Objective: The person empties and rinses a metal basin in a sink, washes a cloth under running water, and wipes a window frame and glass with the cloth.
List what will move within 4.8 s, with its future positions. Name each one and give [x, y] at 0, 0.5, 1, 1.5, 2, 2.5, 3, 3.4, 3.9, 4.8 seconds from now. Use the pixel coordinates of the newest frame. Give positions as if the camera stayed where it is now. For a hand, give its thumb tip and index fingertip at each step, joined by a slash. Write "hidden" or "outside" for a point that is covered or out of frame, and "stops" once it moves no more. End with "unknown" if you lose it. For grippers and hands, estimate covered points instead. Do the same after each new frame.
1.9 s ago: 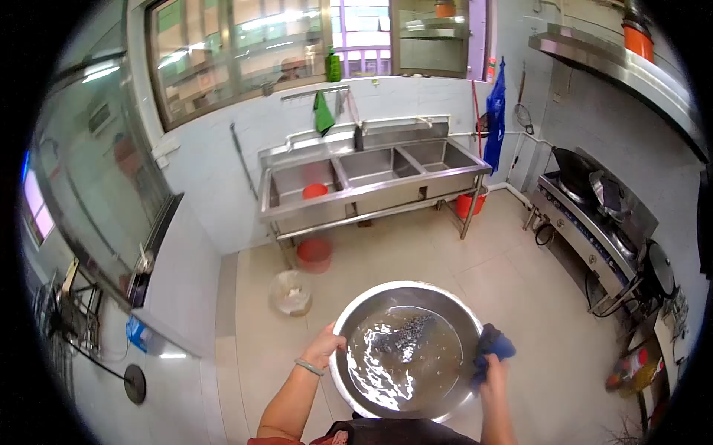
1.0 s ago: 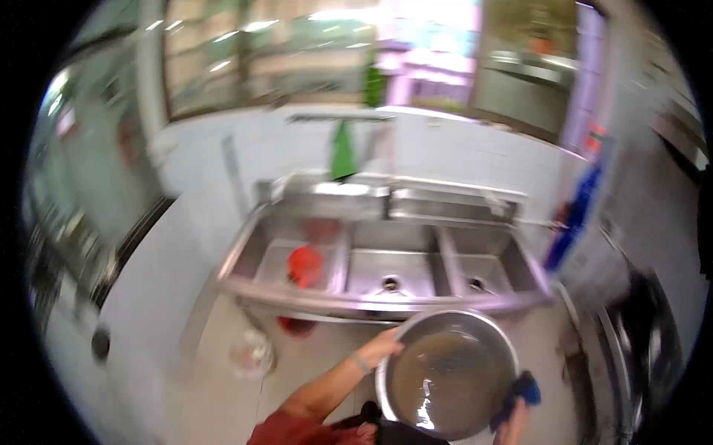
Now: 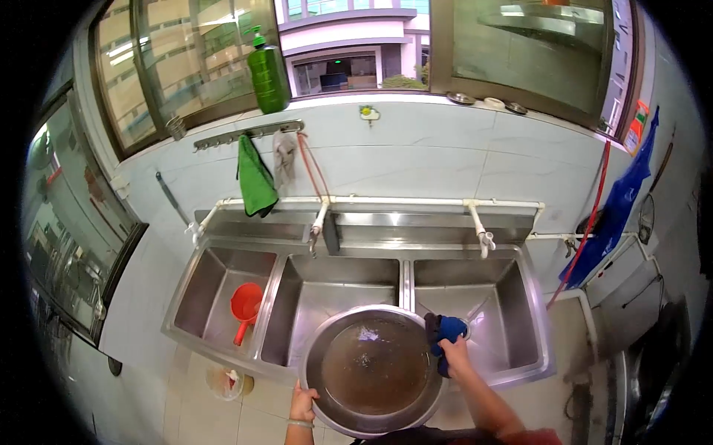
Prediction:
round metal basin: [372, 370] [388, 377] [392, 380] [402, 382] [403, 382] [400, 378] stops
blue cloth: [446, 334] [455, 329] [461, 330] [455, 316] [451, 311] [497, 296] [496, 338] [495, 333] [495, 333] [466, 359]
steel wool scrubber: [370, 347] [370, 347] [370, 347] [370, 347] [370, 347] [370, 347] [370, 347] [370, 347] [383, 344] [475, 371]
left hand: [318, 395]/[313, 374] [335, 410]/[327, 392] [335, 411]/[325, 397] [360, 431]/[346, 426] [365, 432]/[352, 426] [378, 433]/[360, 427] [386, 430]/[368, 423] [388, 427]/[371, 420] [387, 425]/[371, 417] [386, 427]/[368, 423]
right hand: [442, 341]/[444, 334] [449, 336]/[452, 329] [448, 336]/[456, 325] [441, 328]/[443, 312] [439, 322]/[441, 304] [490, 298]/[489, 293] [494, 339]/[494, 330] [472, 306]/[465, 294] [400, 363]/[386, 355] [474, 357]/[478, 344]

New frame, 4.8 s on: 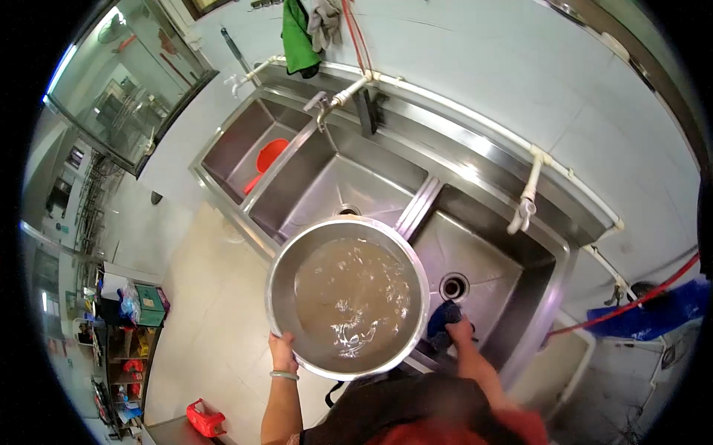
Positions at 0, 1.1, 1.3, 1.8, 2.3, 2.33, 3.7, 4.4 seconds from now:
round metal basin: [348, 298] [344, 298] [352, 301] [382, 311] [394, 319] [393, 318] [392, 310] [454, 293]
blue cloth: [444, 320] [370, 184] stops
steel wool scrubber: [441, 339] [333, 200] stops
left hand: [292, 336]/[285, 321] [291, 336]/[282, 318] [292, 337]/[283, 315] [299, 324]/[298, 304] [311, 317]/[315, 291] [311, 317]/[316, 291] [338, 314]/[344, 280] [494, 300]/[494, 243]
right hand: [444, 327]/[460, 316] [403, 273]/[415, 250] [425, 310]/[436, 294] [451, 338]/[464, 322] [450, 349]/[459, 336] [449, 348]/[458, 335] [438, 340]/[442, 330] [448, 336]/[443, 330]

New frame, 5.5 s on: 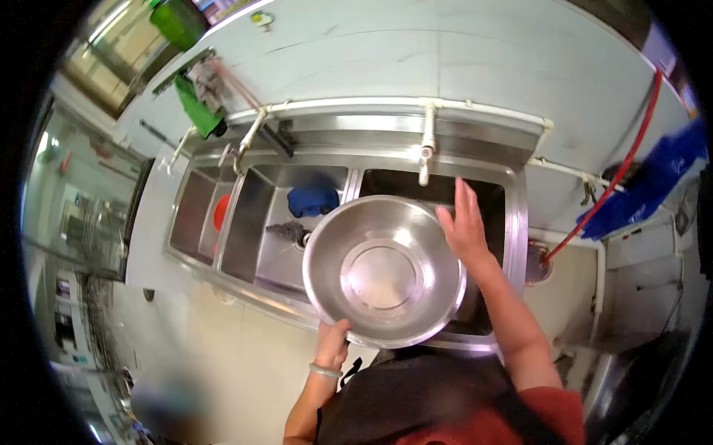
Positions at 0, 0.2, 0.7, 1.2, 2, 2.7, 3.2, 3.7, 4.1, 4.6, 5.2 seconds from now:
round metal basin: [384, 271] [389, 268] [394, 261] [386, 253] [377, 255] [450, 244] [439, 239] [420, 255] [375, 243] [384, 250] [321, 196]
left hand: [348, 323]/[343, 306] [361, 317]/[358, 301] [373, 300]/[374, 287] [357, 294]/[355, 283] [338, 291]/[316, 261] [406, 257]/[396, 258] [396, 247]/[386, 243] [361, 248]/[350, 236] [323, 250]/[312, 230] [335, 257]/[324, 240] [334, 243]/[330, 226]
right hand: [440, 210]/[461, 180] [417, 169]/[422, 147] [434, 188]/[429, 190] [363, 303]/[352, 286] [435, 244]/[448, 227] [506, 238]/[518, 212] [487, 234]/[497, 204] [488, 263]/[487, 251] [434, 257]/[435, 247] [438, 263]/[440, 254] [433, 190]/[426, 193]

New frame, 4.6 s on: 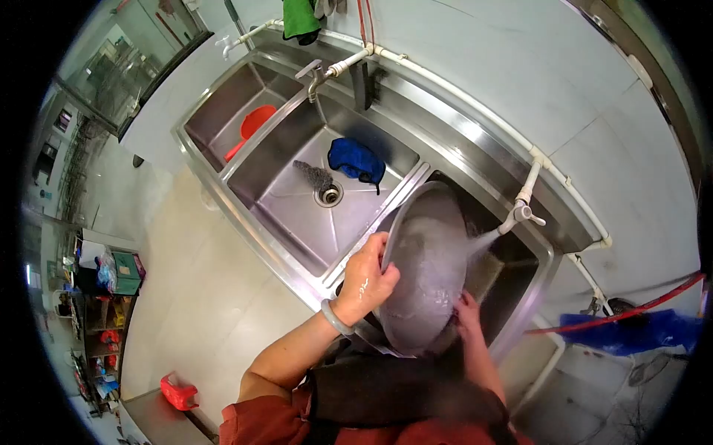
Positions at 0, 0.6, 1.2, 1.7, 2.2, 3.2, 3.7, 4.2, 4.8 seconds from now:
round metal basin: [423, 268] [431, 205] [421, 238] [481, 269] [488, 284] [363, 275] [243, 182] [210, 169] [213, 162]
steel wool scrubber: [314, 176] [314, 176] [314, 176] [314, 176] [314, 176] [314, 176] [314, 176] [314, 176] [305, 202]
left hand: [392, 265]/[389, 240] [420, 266]/[434, 251] [367, 261]/[355, 237] [413, 269]/[403, 246] [428, 273]/[422, 261] [266, 281]/[267, 223] [175, 212]/[170, 203] [174, 207]/[171, 204] [180, 207]/[183, 207]
right hand: [453, 299]/[457, 289] [497, 238]/[488, 236] [471, 275]/[475, 263] [518, 328]/[537, 308] [526, 329]/[538, 318] [393, 318]/[414, 289] [269, 201]/[286, 172] [287, 150]/[290, 148] [309, 202]/[307, 193]

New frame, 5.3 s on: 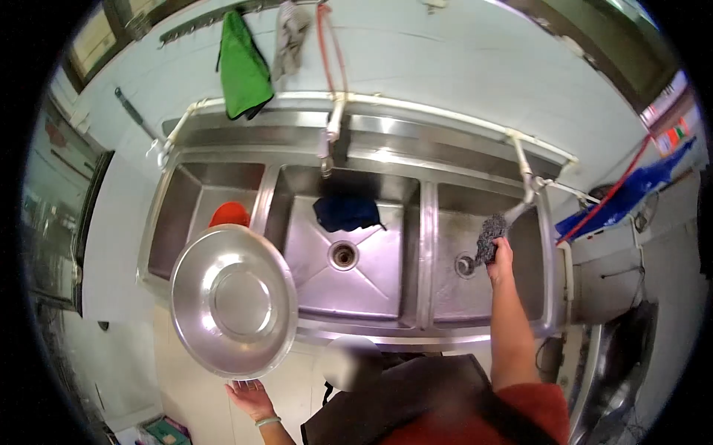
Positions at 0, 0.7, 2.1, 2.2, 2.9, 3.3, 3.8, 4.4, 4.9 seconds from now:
blue cloth: [346, 212] [346, 212] [346, 212] [346, 212] [341, 213] [346, 255] [462, 246] [473, 229] [491, 253]
steel wool scrubber: [490, 237] [485, 227] [419, 220] [352, 227] [237, 304] [243, 303] stops
left hand: [224, 385]/[233, 370] [363, 363]/[356, 356] [421, 220]/[410, 204] [344, 234]/[325, 222] [234, 314]/[207, 310] [240, 310]/[205, 294] [368, 259]/[361, 228] [496, 222]/[490, 228] [492, 226]/[498, 226]
right hand: [495, 240]/[493, 233] [504, 204]/[495, 210] [500, 241]/[497, 238] [491, 248]/[490, 243] [362, 224]/[353, 206] [358, 257]/[356, 254] [495, 232]/[490, 228] [504, 206]/[499, 204] [498, 220]/[496, 218]

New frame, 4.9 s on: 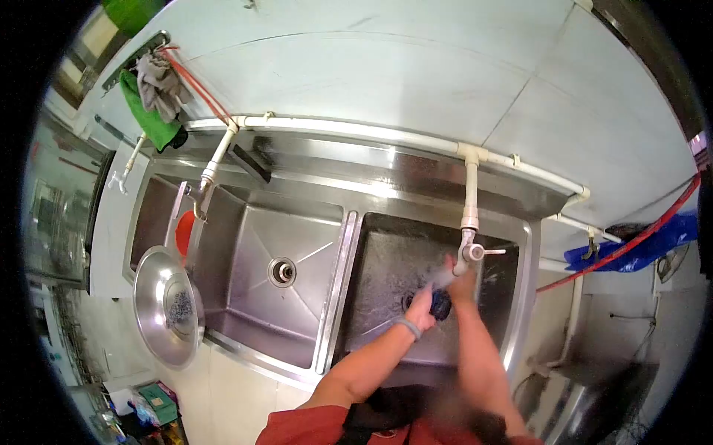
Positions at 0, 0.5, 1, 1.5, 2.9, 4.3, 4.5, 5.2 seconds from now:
blue cloth: [438, 300] [427, 289] [411, 287] [365, 341] hidden [400, 310] [422, 299] [412, 300]
left hand: [430, 277]/[442, 277] [421, 275]/[430, 278] [395, 324]/[389, 319] [403, 349]/[401, 332] [191, 435]/[190, 430] [391, 342]/[391, 333] [404, 313]/[405, 312] [424, 270]/[436, 274]
right hand: [442, 269]/[444, 265] [427, 286]/[434, 281] [465, 278]/[467, 275] [440, 337]/[443, 334] [206, 386]/[204, 383] [408, 304]/[410, 296] [440, 285]/[439, 277] [415, 289]/[422, 283]

